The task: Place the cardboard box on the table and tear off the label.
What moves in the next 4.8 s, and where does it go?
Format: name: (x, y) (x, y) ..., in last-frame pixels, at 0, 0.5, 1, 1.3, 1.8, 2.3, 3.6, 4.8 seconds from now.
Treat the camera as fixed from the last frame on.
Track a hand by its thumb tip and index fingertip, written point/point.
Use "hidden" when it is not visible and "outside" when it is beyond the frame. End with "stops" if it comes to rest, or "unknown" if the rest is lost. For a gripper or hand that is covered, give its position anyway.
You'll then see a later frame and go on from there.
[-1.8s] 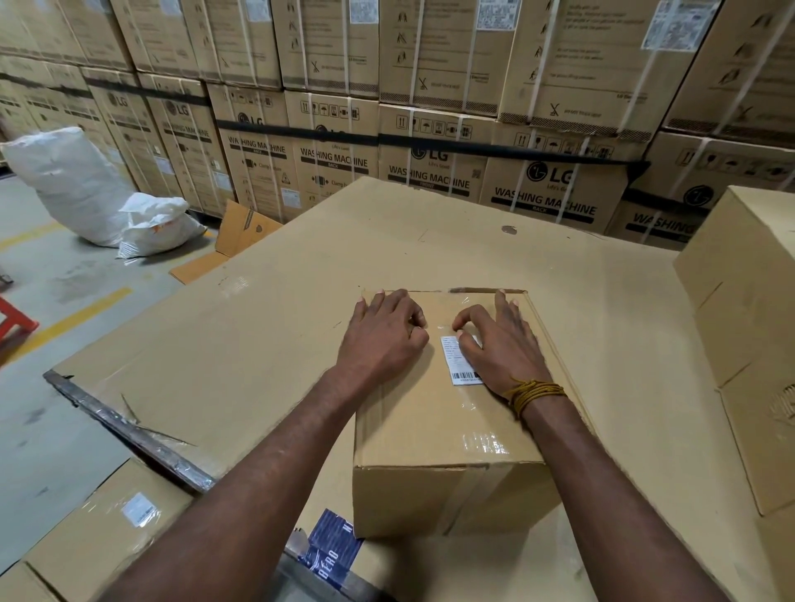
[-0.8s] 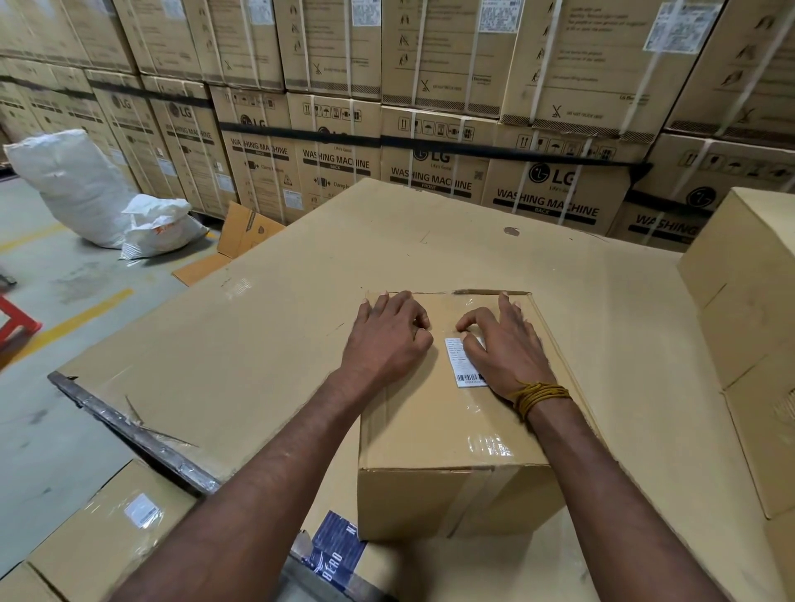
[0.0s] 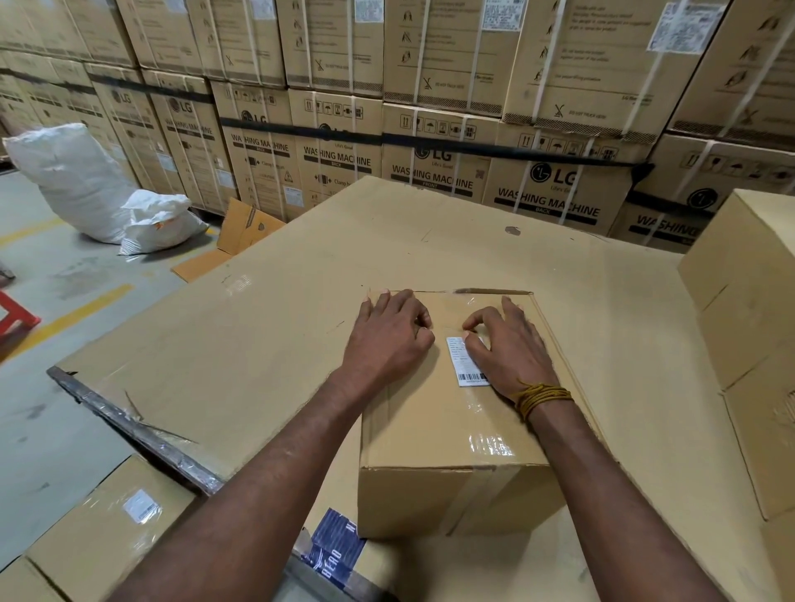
white and blue barcode label: (468, 361) (468, 361) (468, 361) (468, 361) (470, 360) (469, 360) (484, 357) (491, 347)
left hand: (421, 325)/(424, 322) (421, 326)/(424, 323) (420, 326)/(425, 323) (420, 326)/(423, 323) (419, 326)/(423, 322) (421, 326)/(424, 322) (438, 335)/(440, 329) (477, 350)/(479, 349)
right hand: (470, 334)/(468, 322) (470, 330)/(451, 319) (469, 335)/(471, 314) (469, 335)/(473, 318) (474, 334)/(472, 329) (465, 331)/(467, 318) (484, 360)/(509, 294) (490, 353)/(519, 292)

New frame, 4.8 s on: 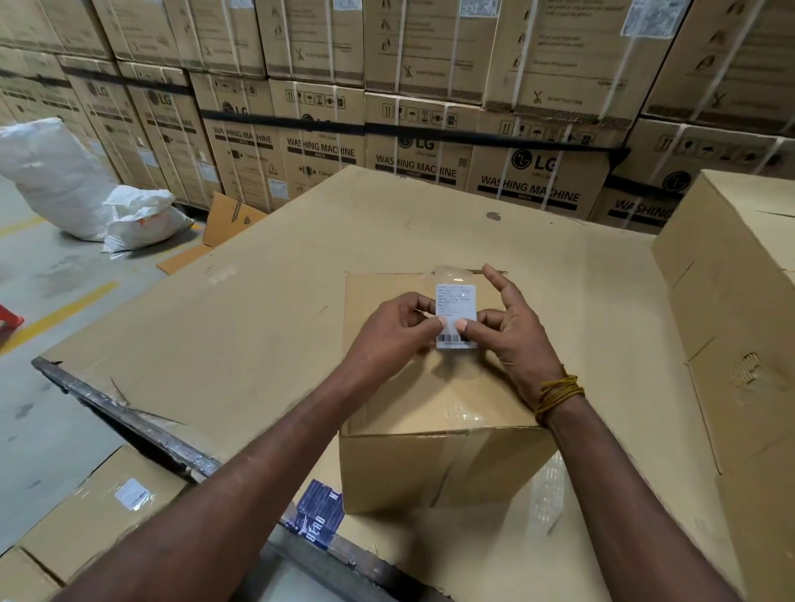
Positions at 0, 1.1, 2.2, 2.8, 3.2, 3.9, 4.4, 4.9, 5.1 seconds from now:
white and blue barcode label: (456, 315) (415, 294) stops
left hand: (442, 319)/(445, 318) (405, 286)/(422, 286) (402, 289)/(421, 279) stops
right hand: (456, 321)/(483, 265) (420, 361)/(439, 320) (404, 389)/(425, 336) (427, 413)/(439, 354) (413, 414)/(428, 351) (421, 357)/(449, 313) (408, 358)/(438, 313) (395, 361)/(424, 313) (409, 432)/(430, 360)

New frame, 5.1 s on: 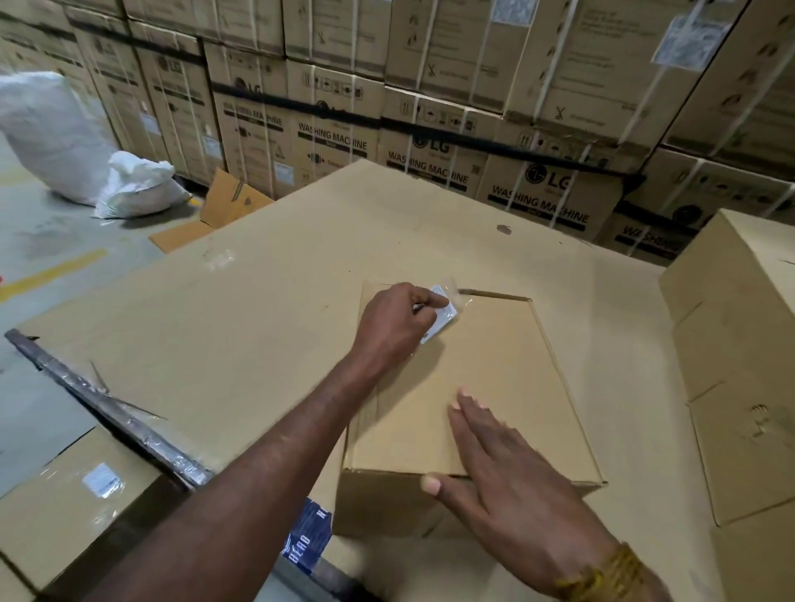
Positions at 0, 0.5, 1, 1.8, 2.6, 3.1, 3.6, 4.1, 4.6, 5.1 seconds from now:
right hand: (424, 474)/(448, 390) (428, 476)/(449, 391) (427, 467)/(449, 387) (442, 374)/(470, 331) (422, 452)/(449, 380) (416, 482)/(440, 397) (408, 469)/(433, 387) (407, 443)/(414, 371) (438, 400)/(442, 347) (490, 414)/(504, 362)

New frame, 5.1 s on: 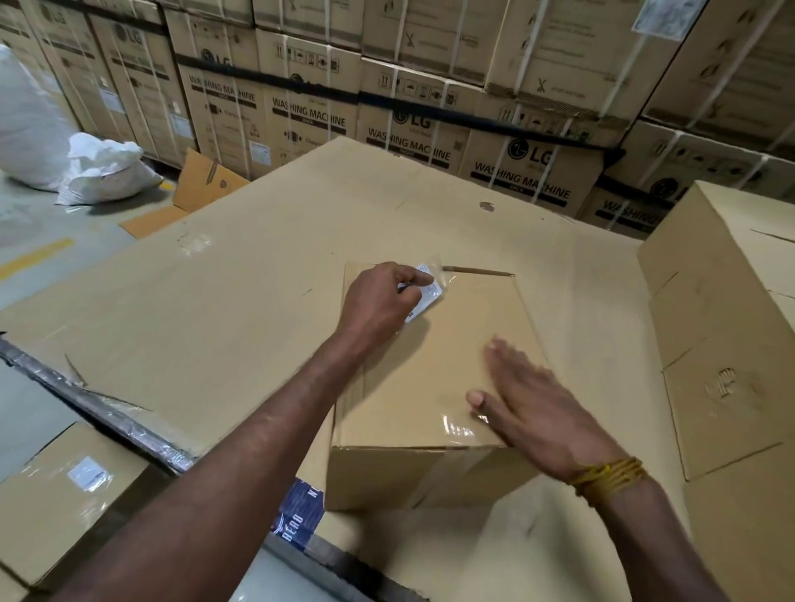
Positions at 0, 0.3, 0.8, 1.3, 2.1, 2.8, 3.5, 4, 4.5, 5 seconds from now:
small taped cardboard box: (439, 385) (439, 385) (431, 402) (439, 397) (574, 309) (619, 240) (630, 229) stops
white and blue barcode label: (425, 292) (422, 293) (428, 331) (439, 389) (550, 301) (605, 225) (611, 239) (546, 398) outside outside
left hand: (405, 289)/(429, 277) (405, 290)/(428, 278) (400, 328)/(433, 318) (415, 392)/(442, 384) (584, 282)/(602, 278) (633, 203)/(640, 202) (639, 218)/(654, 211) (602, 392)/(607, 388) outside outside
right hand: (473, 388)/(487, 338) (409, 478)/(408, 387) (455, 433)/(489, 366) (457, 466)/(499, 407) (618, 318)/(639, 296) (649, 231)/(665, 220) (671, 223)/(661, 228) (604, 403)/(601, 398) outside outside

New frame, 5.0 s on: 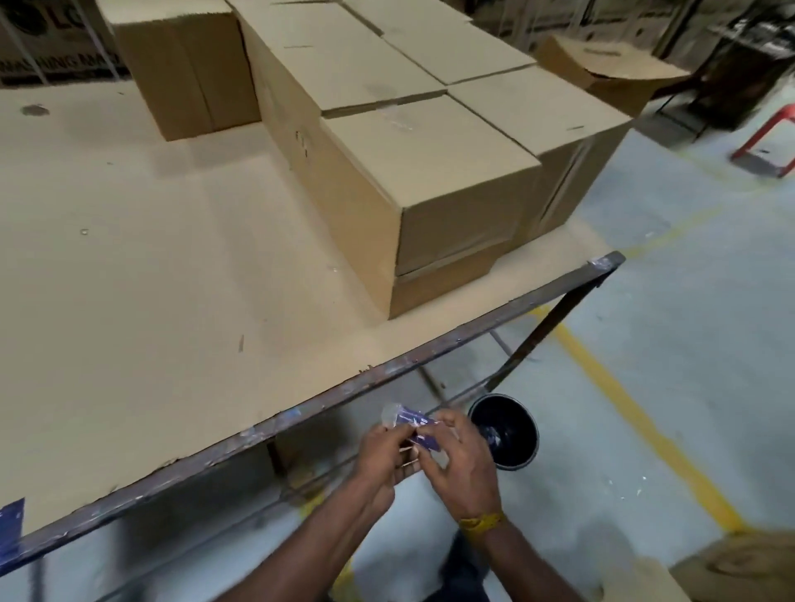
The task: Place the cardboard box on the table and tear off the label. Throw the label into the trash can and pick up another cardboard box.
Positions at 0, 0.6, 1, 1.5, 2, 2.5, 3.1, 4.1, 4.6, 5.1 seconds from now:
white and blue barcode label: (416, 426) (493, 466) (490, 455) (488, 434) (488, 434) hidden hidden hidden hidden hidden
left hand: (414, 432)/(417, 429) (523, 439)/(526, 439) (513, 431)/(513, 432) (490, 447)/(490, 447) (402, 483)/(403, 476) outside outside outside outside unknown
right hand: (421, 446)/(422, 424) (534, 446)/(529, 445) (523, 438)/(521, 438) (502, 450)/(503, 449) (411, 482)/(410, 480) outside outside outside outside outside

